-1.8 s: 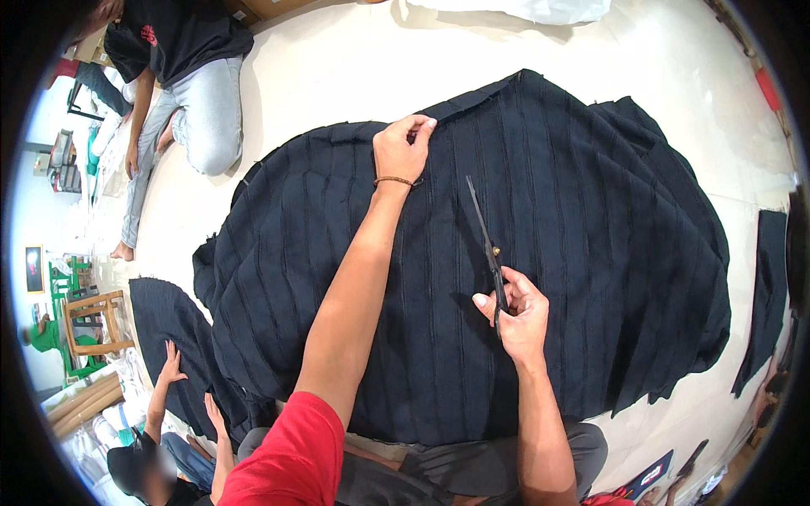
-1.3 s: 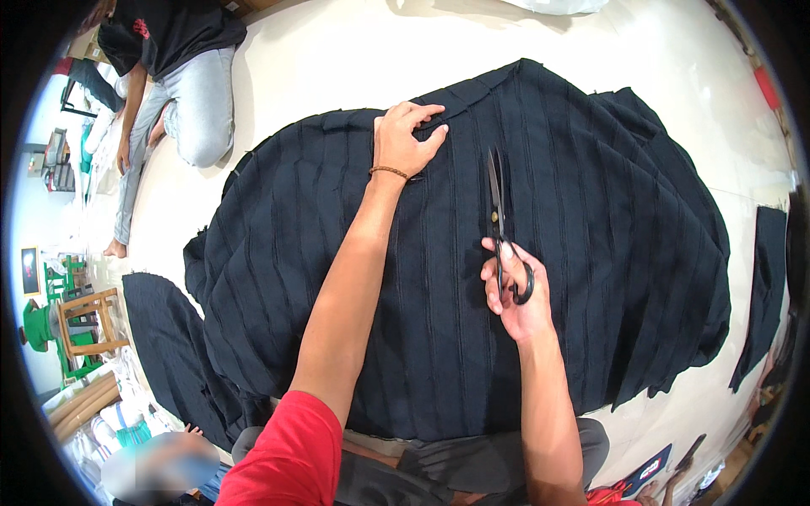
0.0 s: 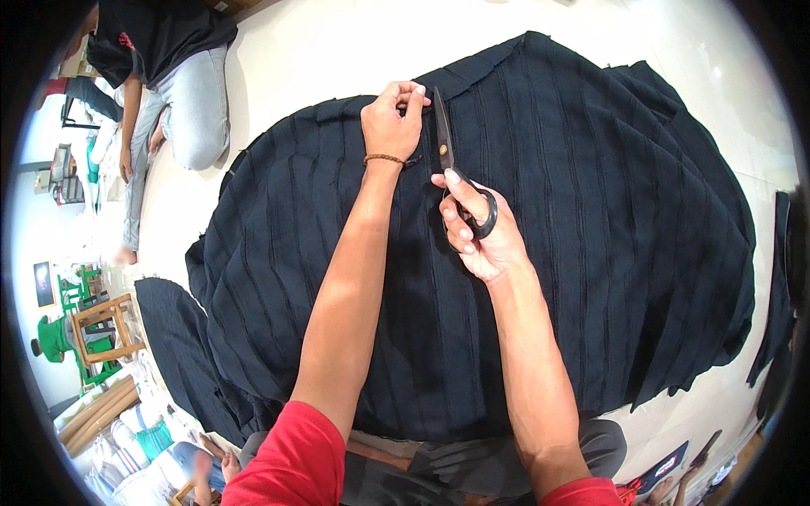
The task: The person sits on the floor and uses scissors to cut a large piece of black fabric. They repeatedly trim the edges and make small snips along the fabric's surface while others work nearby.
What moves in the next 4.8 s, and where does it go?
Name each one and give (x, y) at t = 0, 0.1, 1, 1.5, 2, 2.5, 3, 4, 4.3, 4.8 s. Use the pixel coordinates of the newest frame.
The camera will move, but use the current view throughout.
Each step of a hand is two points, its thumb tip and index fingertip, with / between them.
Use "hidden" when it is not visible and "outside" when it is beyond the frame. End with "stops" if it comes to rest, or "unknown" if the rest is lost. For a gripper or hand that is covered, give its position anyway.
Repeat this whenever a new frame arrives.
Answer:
black tailor scissors: (445, 152) (456, 150) (471, 155) (452, 159) (442, 148) stops
right hand: (458, 171)/(442, 182) (469, 174)/(450, 181) (490, 189)/(454, 185) (461, 186)/(442, 189) (450, 170)/(442, 183) (456, 165)/(436, 179) (455, 167)/(436, 181) (461, 167)/(437, 182) stops

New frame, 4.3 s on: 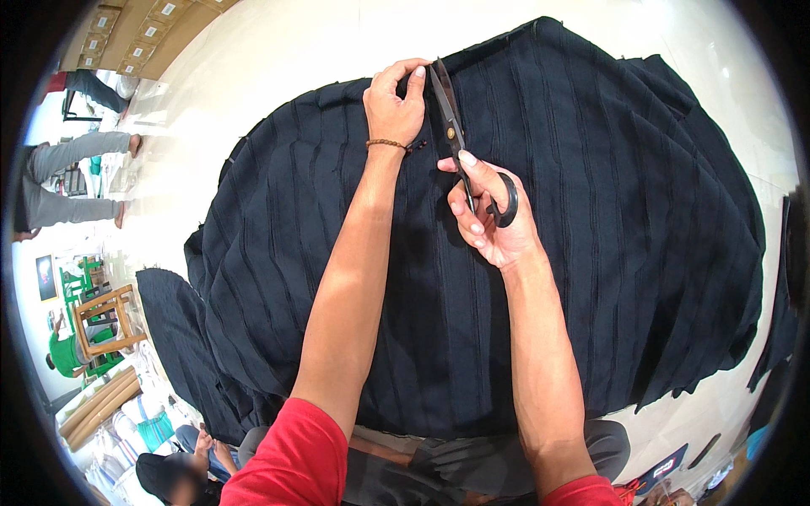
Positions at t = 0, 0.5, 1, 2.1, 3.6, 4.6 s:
black tailor scissors: (453, 134) (455, 132) (455, 133) (457, 133) (595, 348) (470, 497)
large black striped fabric: (470, 221) (471, 221) (470, 221) (472, 221) (468, 263) (475, 266)
right hand: (471, 154)/(445, 170) (475, 152)/(446, 167) (476, 154)/(446, 167) (477, 155)/(453, 168) (545, 423)/(560, 388) outside/(448, 504)

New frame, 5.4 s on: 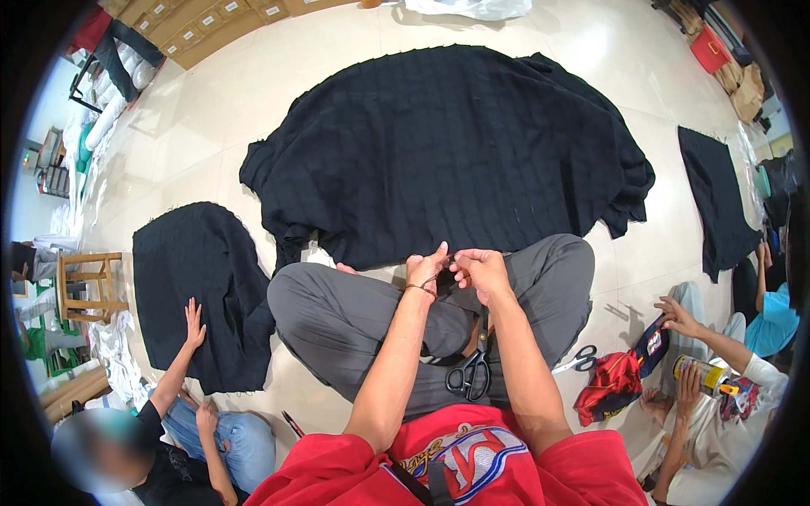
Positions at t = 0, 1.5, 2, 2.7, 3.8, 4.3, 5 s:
right hand: (458, 256)/(455, 257) (460, 256)/(458, 260) (461, 260)/(458, 265) (465, 269)/(461, 270) (464, 272)/(462, 275) (452, 269)/(451, 264) (460, 263)/(459, 263)

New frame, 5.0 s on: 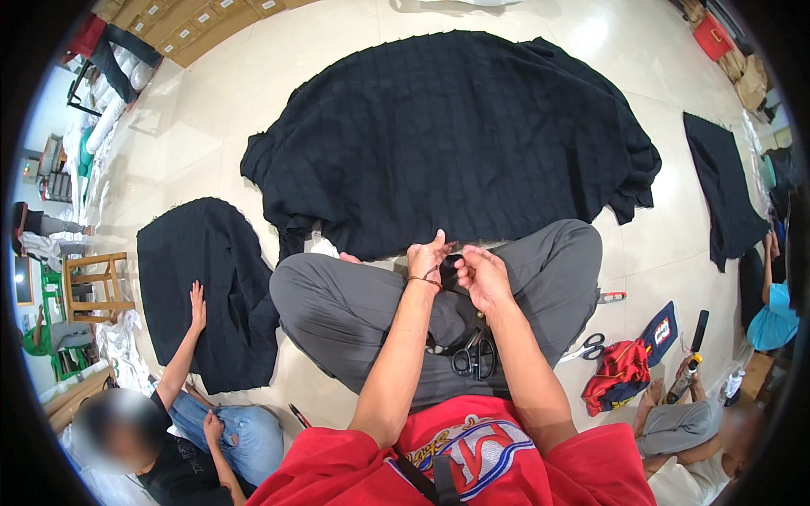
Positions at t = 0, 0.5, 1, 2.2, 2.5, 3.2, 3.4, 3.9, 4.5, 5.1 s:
black tailor scissors: (478, 331) (478, 331) (454, 295) (477, 289) (476, 290) (479, 311) (474, 317) (460, 297) stops
left hand: (441, 228)/(440, 239) (438, 228)/(439, 240) (440, 228)/(435, 240) (464, 246)/(434, 240) (460, 248)/(435, 246) (453, 246)/(434, 247) (450, 244)/(437, 246) (442, 237)/(439, 244) stops
right hand: (464, 250)/(463, 250) (464, 248)/(462, 248) (459, 298)/(470, 289) (487, 309)/(481, 317) (482, 310)/(479, 315) (476, 358)/(488, 327) (476, 356)/(486, 344) (467, 255)/(472, 244) (469, 253)/(468, 253) (470, 264)/(470, 262)

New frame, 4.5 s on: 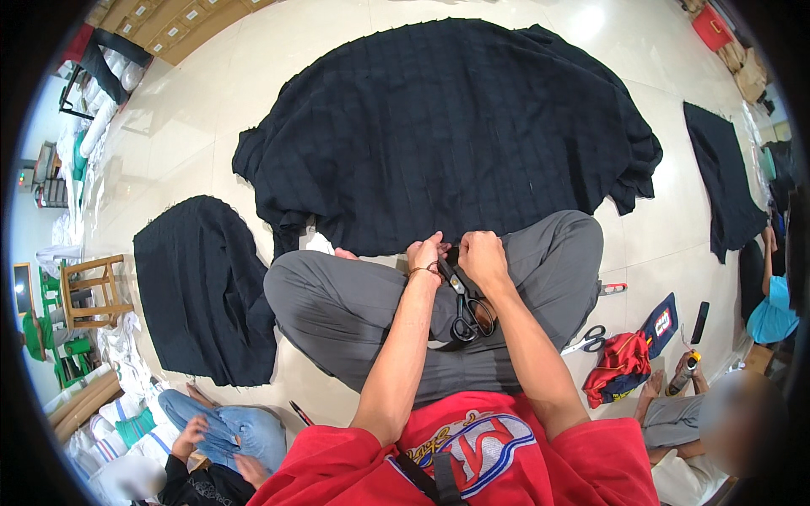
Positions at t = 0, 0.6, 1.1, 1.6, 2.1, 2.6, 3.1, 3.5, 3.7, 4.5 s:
right hand: (468, 246)/(467, 245) (469, 257)/(468, 255) (469, 261)/(471, 261) (460, 257)/(458, 255) (448, 243)/(449, 240) (453, 245)/(450, 247) (457, 252)/(455, 254) (459, 252)/(460, 251) (460, 249)/(466, 246) (451, 247)/(453, 246)

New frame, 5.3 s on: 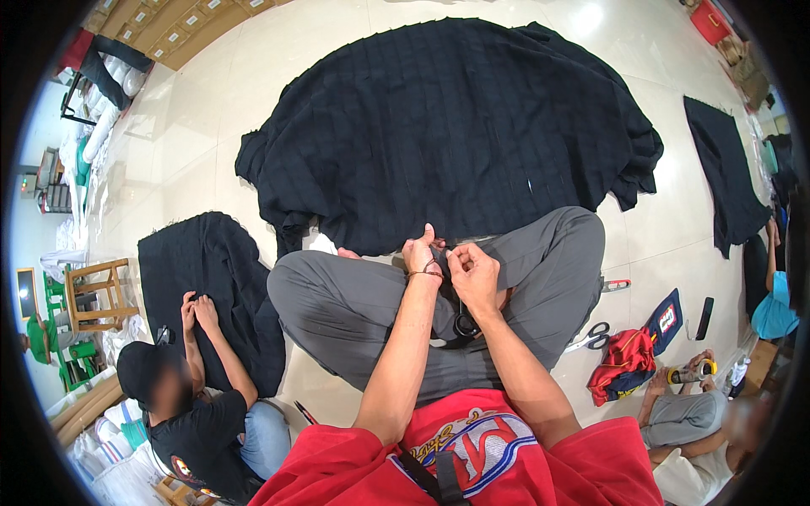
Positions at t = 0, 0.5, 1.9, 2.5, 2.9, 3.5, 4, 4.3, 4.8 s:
left hand: (429, 221)/(426, 232) (427, 221)/(425, 233) (428, 225)/(426, 235) (429, 225)/(426, 237) (427, 226)/(425, 236) (429, 228)/(426, 234) (444, 213)/(434, 215) (446, 197)/(437, 203) (437, 187)/(429, 195)
right hand: (453, 257)/(459, 258) (455, 256)/(462, 245) (458, 269)/(460, 269) (459, 273)/(462, 272) (469, 290)/(471, 289) (482, 314)/(486, 312) (461, 264)/(464, 265) (461, 268)/(467, 272) (494, 281)/(500, 283)

